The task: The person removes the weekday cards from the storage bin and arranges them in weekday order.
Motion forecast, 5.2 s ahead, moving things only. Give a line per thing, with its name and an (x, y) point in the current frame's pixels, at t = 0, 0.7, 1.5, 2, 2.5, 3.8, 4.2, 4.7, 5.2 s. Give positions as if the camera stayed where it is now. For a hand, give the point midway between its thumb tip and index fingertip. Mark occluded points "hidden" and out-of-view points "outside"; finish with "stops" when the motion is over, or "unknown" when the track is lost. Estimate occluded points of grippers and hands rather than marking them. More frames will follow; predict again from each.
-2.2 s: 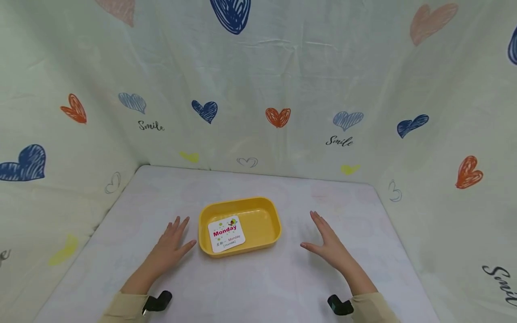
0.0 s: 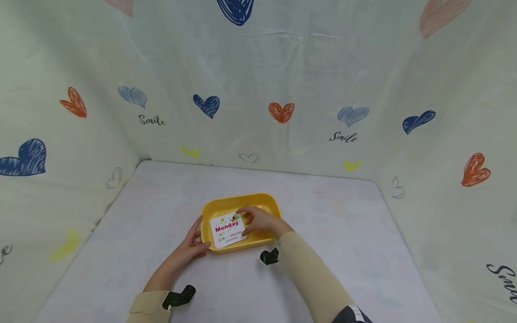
white Monday card: (228, 230) (228, 229) (228, 229) (229, 229) (231, 227) (257, 217) (269, 212) (285, 205) (296, 201)
right hand: (235, 225) (233, 225) (235, 227) (236, 224) (237, 222) (264, 207) (277, 204) (293, 201) (305, 197)

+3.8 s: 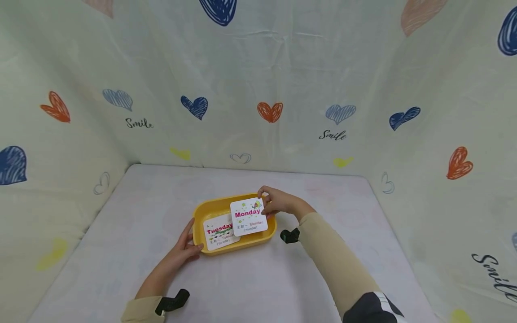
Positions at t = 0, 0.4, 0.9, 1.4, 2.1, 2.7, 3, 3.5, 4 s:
white Monday card: (249, 217) (261, 212) (277, 205) (288, 200) stops
right hand: (256, 207) (269, 204) (285, 200) (297, 196) (298, 195) (298, 198) (300, 199) (294, 197) (274, 196)

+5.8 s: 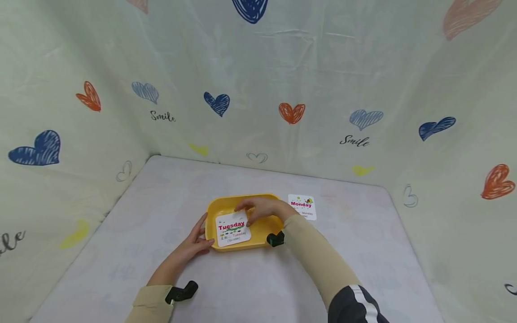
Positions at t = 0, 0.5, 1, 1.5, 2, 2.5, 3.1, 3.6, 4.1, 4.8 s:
white Tuesday card: (233, 229) (233, 229) (232, 232) (233, 231) (233, 230) (236, 227) (245, 220) (259, 213) (273, 210) (296, 214)
right hand: (237, 220) (236, 223) (238, 226) (238, 224) (240, 220) (245, 216) (253, 209) (268, 201) (282, 199) (305, 204)

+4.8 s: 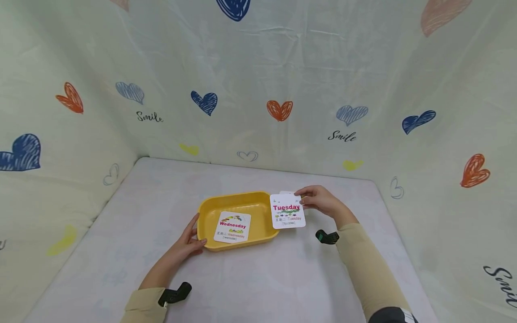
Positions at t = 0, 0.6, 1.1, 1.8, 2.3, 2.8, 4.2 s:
white Tuesday card: (288, 211) (299, 207) (306, 207) (320, 204) stops
right hand: (296, 200) (308, 199) (314, 203) (329, 200) (334, 199) (333, 201) (329, 206)

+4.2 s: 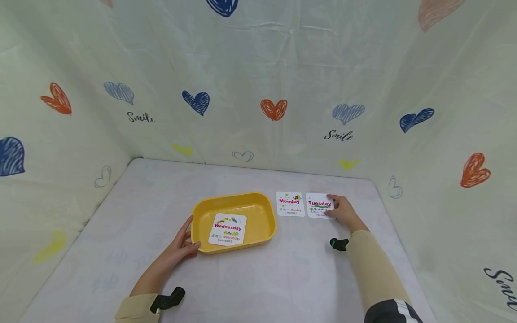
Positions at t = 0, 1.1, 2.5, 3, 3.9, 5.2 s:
white Wednesday card: (228, 230) (228, 230) (228, 230) (228, 230) (228, 229) (239, 219)
right hand: (326, 206) (297, 194) (241, 217) (236, 220) (236, 223) (245, 210)

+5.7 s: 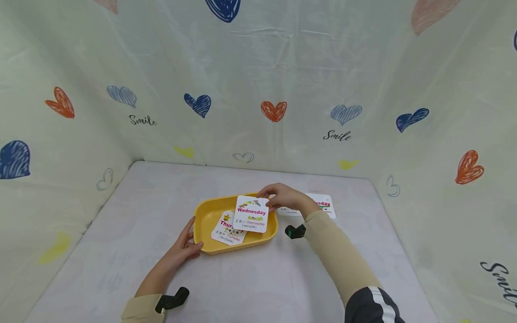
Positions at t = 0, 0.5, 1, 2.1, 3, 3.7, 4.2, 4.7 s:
white Wednesday card: (251, 214) (266, 210) (282, 210) (312, 220) (333, 221) (342, 211) (348, 207) (351, 207)
right hand: (259, 203) (275, 199) (291, 199) (323, 211) (344, 212) (351, 209) (357, 205) (360, 206)

